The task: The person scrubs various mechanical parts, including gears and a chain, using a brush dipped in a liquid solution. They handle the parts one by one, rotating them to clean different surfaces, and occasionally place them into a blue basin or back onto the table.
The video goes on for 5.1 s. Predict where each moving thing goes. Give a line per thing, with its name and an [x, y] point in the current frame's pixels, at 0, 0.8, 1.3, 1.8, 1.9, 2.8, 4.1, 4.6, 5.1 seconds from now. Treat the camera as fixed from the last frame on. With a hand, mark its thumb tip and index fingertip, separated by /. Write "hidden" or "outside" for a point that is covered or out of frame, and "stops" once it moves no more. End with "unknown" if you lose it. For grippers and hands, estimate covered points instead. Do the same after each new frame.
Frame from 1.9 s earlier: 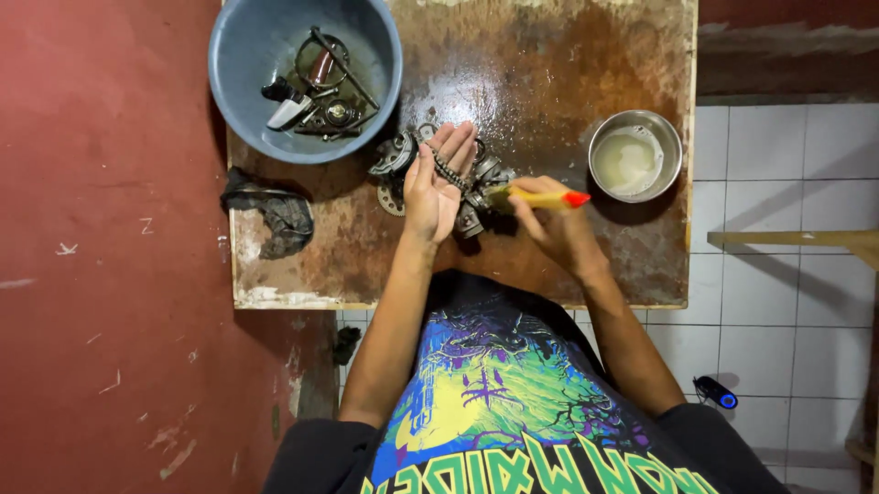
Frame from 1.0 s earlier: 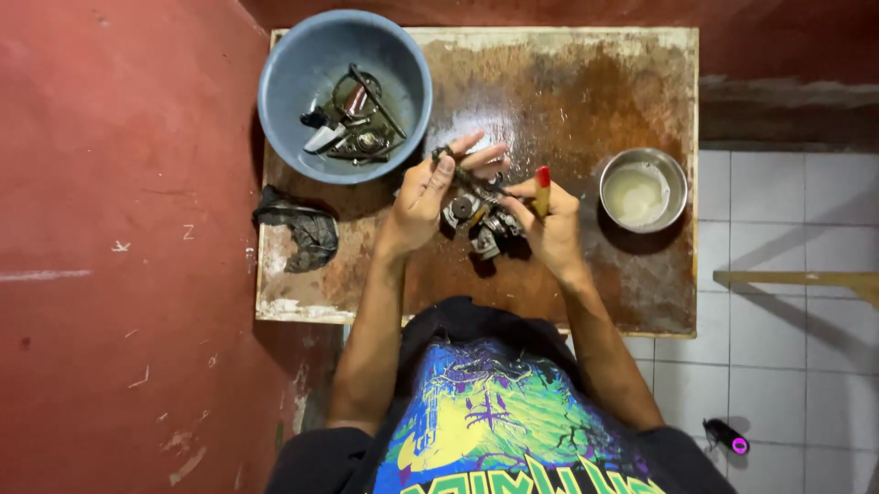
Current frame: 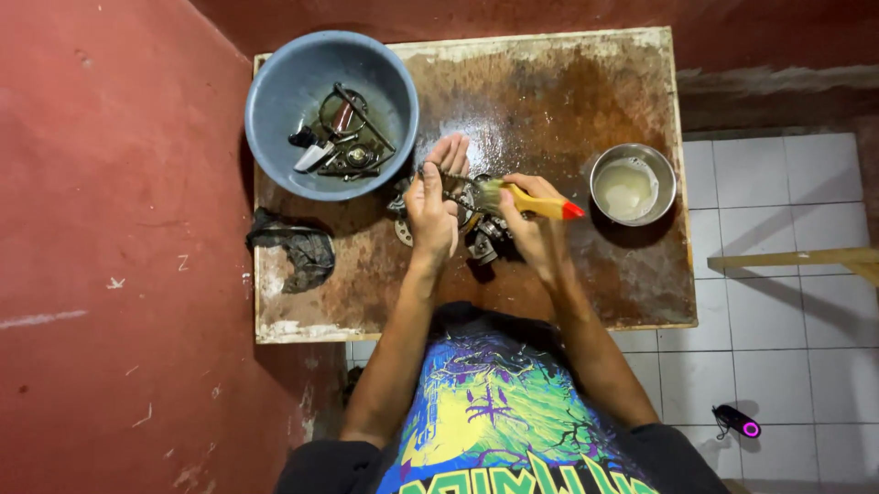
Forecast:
yellow paintbrush with red tip: [529, 203] [493, 218] [505, 202] [521, 171] [528, 189] [523, 185] [545, 185] [532, 191] [514, 214]
dark metal chain: [455, 189] [441, 201] [452, 214] [451, 203] [460, 201] [468, 218] [420, 191] [416, 191] [420, 198]
left hand: [428, 162]/[448, 137] [426, 166]/[459, 153] [428, 184]/[460, 181] [439, 185]/[461, 219] [455, 203]/[476, 202] [472, 212]/[481, 208] [329, 178]/[372, 202] [315, 189]/[362, 207] [309, 200]/[360, 216]
right hand: [503, 192]/[506, 177] [463, 206]/[461, 188] [469, 189]/[470, 175] [487, 164]/[492, 151] [484, 178]/[489, 165] [487, 184]/[487, 172] [509, 168]/[504, 165] [501, 182]/[500, 180] [496, 210]/[497, 212]

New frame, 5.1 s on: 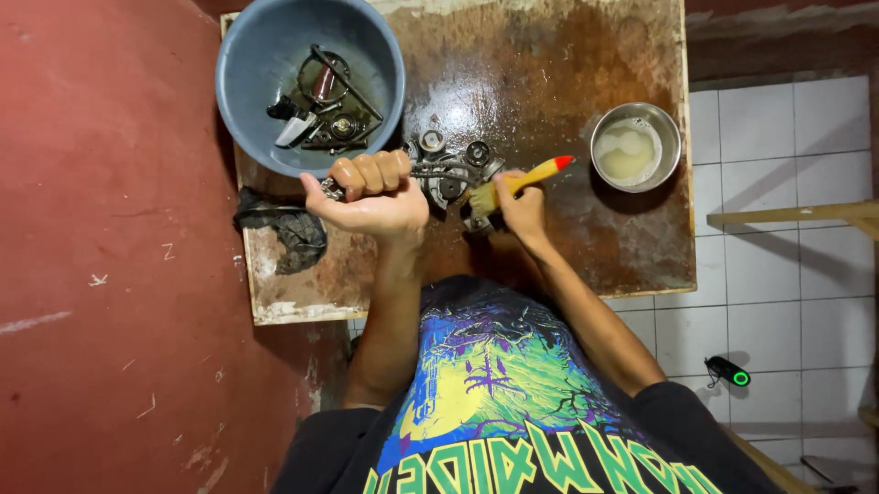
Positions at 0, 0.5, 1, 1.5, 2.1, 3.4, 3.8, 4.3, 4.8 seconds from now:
yellow paintbrush with red tip: [519, 182] [524, 163] [502, 161] [513, 171] [533, 178] [579, 137] [543, 165] [523, 167] [584, 164]
dark metal chain: [419, 170] [410, 175] [441, 187] [473, 201] [458, 186] [457, 206] [471, 180] [476, 175] [478, 147]
left hand: [297, 180]/[355, 194] [281, 173]/[324, 193] [383, 207]/[389, 221] [497, 201]/[505, 193] [468, 177]/[481, 178] [459, 169]/[443, 189] [451, 172]/[447, 187] [449, 181]/[436, 200] [468, 160]/[461, 182]
right hand: [500, 179]/[501, 180] [494, 170]/[489, 169] [499, 168]/[509, 155] [497, 194]/[493, 183] [501, 180]/[496, 155] [541, 133]/[536, 132] [518, 163]/[516, 162] [499, 164]/[494, 167] [548, 148]/[552, 135]

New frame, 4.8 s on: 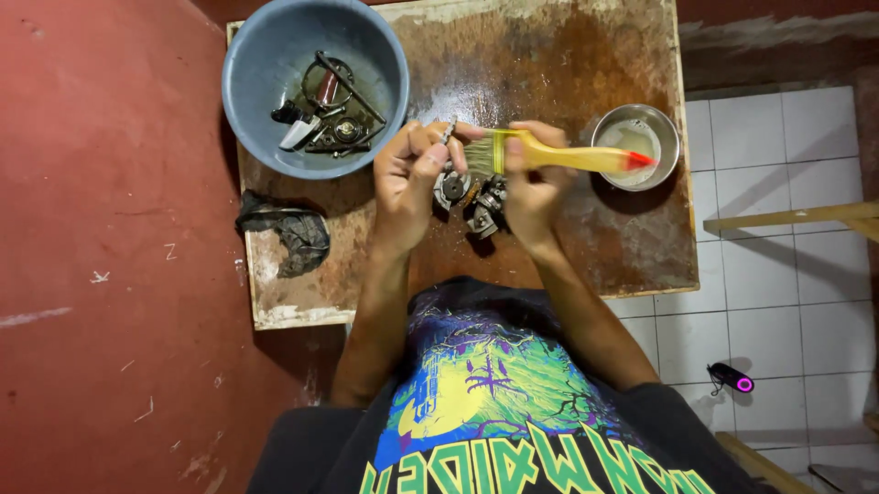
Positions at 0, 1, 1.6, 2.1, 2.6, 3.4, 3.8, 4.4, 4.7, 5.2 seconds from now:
yellow paintbrush with red tip: [555, 156] [537, 131] [466, 187] [467, 200] [498, 202] [515, 164] [485, 174] [602, 182] [635, 169] [637, 162]
dark metal chain: [449, 136] [444, 167] [405, 161] [419, 185] [428, 190] [423, 187] [407, 199] [458, 129] [453, 118] [453, 118]
left hand: [440, 149]/[435, 171] [457, 147]/[453, 152] [362, 120]/[367, 119] [380, 163]/[403, 149] [368, 146]/[370, 157] [429, 173]/[438, 163] [460, 189]/[460, 182] [486, 122]/[485, 120] [442, 100]/[440, 89] [326, 94]/[326, 89]
right hand: [520, 142]/[523, 130] [513, 131]/[501, 120] [453, 201]/[452, 201] [465, 222]/[458, 214] [491, 227]/[501, 214] [498, 183]/[502, 187] [479, 167]/[470, 170] [585, 176]/[592, 176] [630, 152]/[627, 151] [636, 145]/[628, 144]

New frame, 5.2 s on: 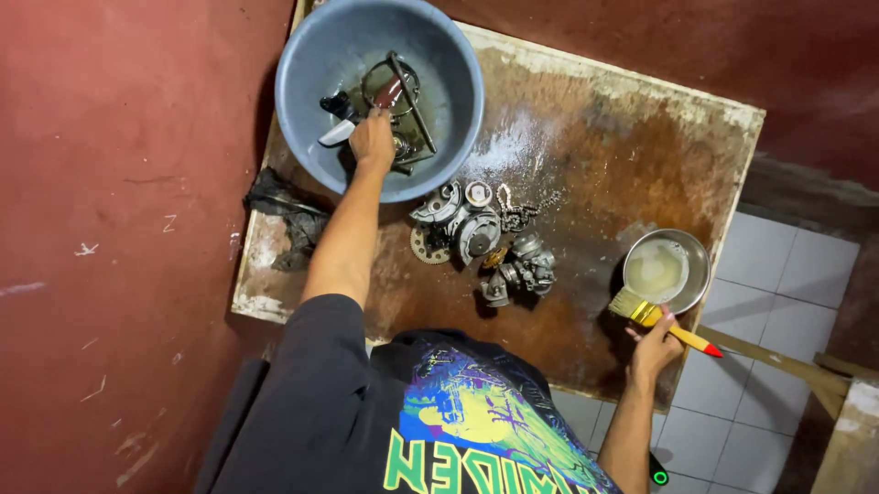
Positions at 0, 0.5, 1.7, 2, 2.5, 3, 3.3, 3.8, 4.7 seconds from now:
yellow paintbrush with red tip: [665, 325] [693, 306] [663, 301] [669, 305] [661, 302] [664, 314] [686, 328] [693, 318] [571, 334]
silver and black lever part: [338, 123] [338, 123] [360, 96] stops
small metal pin: hidden hidden hidden hidden hidden [365, 129] [400, 174] [494, 255] [516, 275]
left hand: [380, 123]/[382, 117] [404, 133]/[385, 126] [360, 106]/[337, 75] [378, 136]/[375, 124] [396, 145]/[394, 138] [376, 132]/[367, 118] [399, 169]/[406, 177] [488, 245]/[496, 264] [507, 274]/[503, 288]
right hand: [671, 312]/[662, 302] [689, 291]/[691, 284] [651, 292]/[658, 285] [659, 295]/[666, 287] [654, 292]/[658, 285] [657, 303]/[662, 299] [692, 318]/[681, 308] [680, 301]/[683, 292] [551, 323]/[558, 306]

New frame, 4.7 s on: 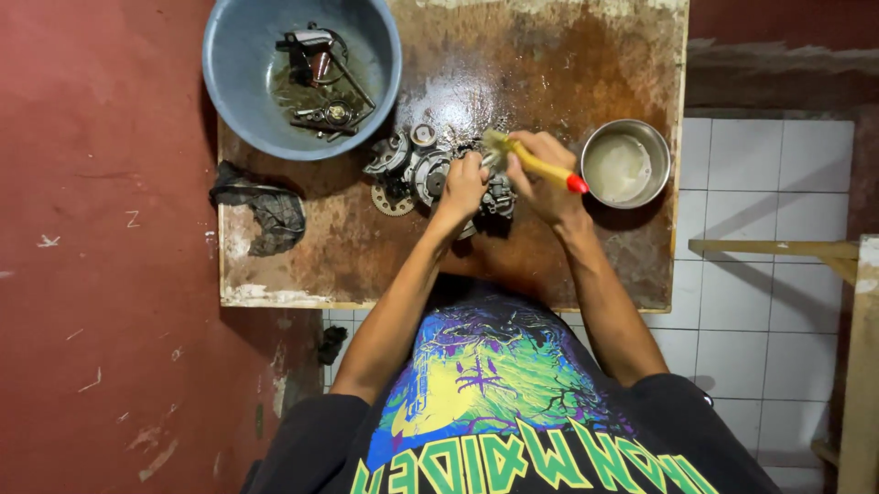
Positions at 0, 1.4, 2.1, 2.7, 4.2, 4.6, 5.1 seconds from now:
yellow paintbrush with red tip: [533, 162] [536, 164] [552, 155] [555, 151] [518, 175] [541, 154] [583, 152]
small metal pin: [488, 159] [478, 155] [467, 156] [467, 157] [461, 167] [475, 182] [466, 158]
left hand: [478, 159]/[479, 177] [479, 156]/[475, 159] [453, 144]/[477, 147] [458, 147]/[470, 150] [453, 148]/[458, 145] [476, 171]/[491, 149] [453, 144]/[460, 152]
right hand: [511, 156]/[513, 136] [505, 154]/[509, 136] [524, 141]/[528, 122] [522, 132]/[527, 117] [488, 173]/[489, 163] [510, 146]/[513, 136] [548, 134]/[552, 123]

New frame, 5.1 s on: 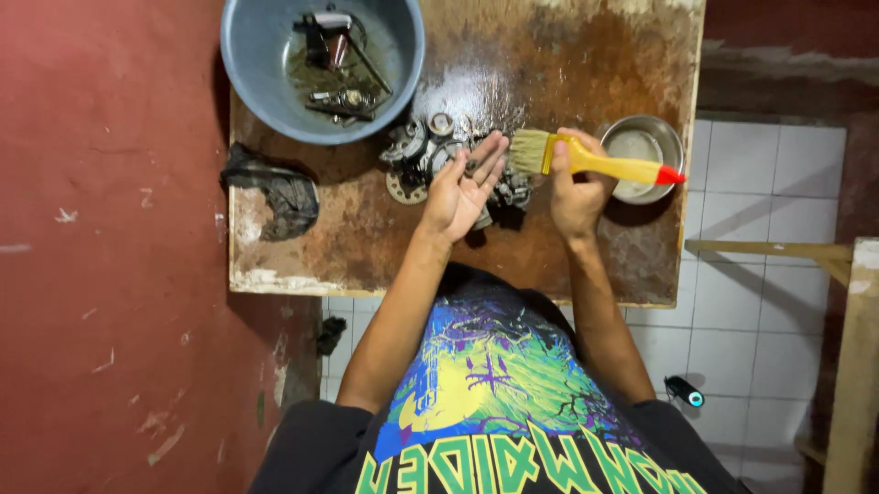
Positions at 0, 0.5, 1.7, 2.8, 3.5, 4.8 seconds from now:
yellow paintbrush with red tip: [595, 163] [577, 164] [564, 180] [600, 187] [552, 196] [555, 199]
small metal pin: [474, 163] [467, 180] [481, 170] [479, 168] [490, 156] [482, 169]
left hand: [461, 149]/[469, 157] [440, 155]/[483, 140] [476, 173]/[481, 192] [474, 164]/[471, 194] [488, 162]/[490, 168] [482, 175]/[485, 182]
right hand: [560, 144]/[565, 132] [543, 150]/[547, 132] [527, 164]/[528, 153] [559, 163]/[557, 151] [519, 175]/[523, 156] [527, 174]/[528, 160]

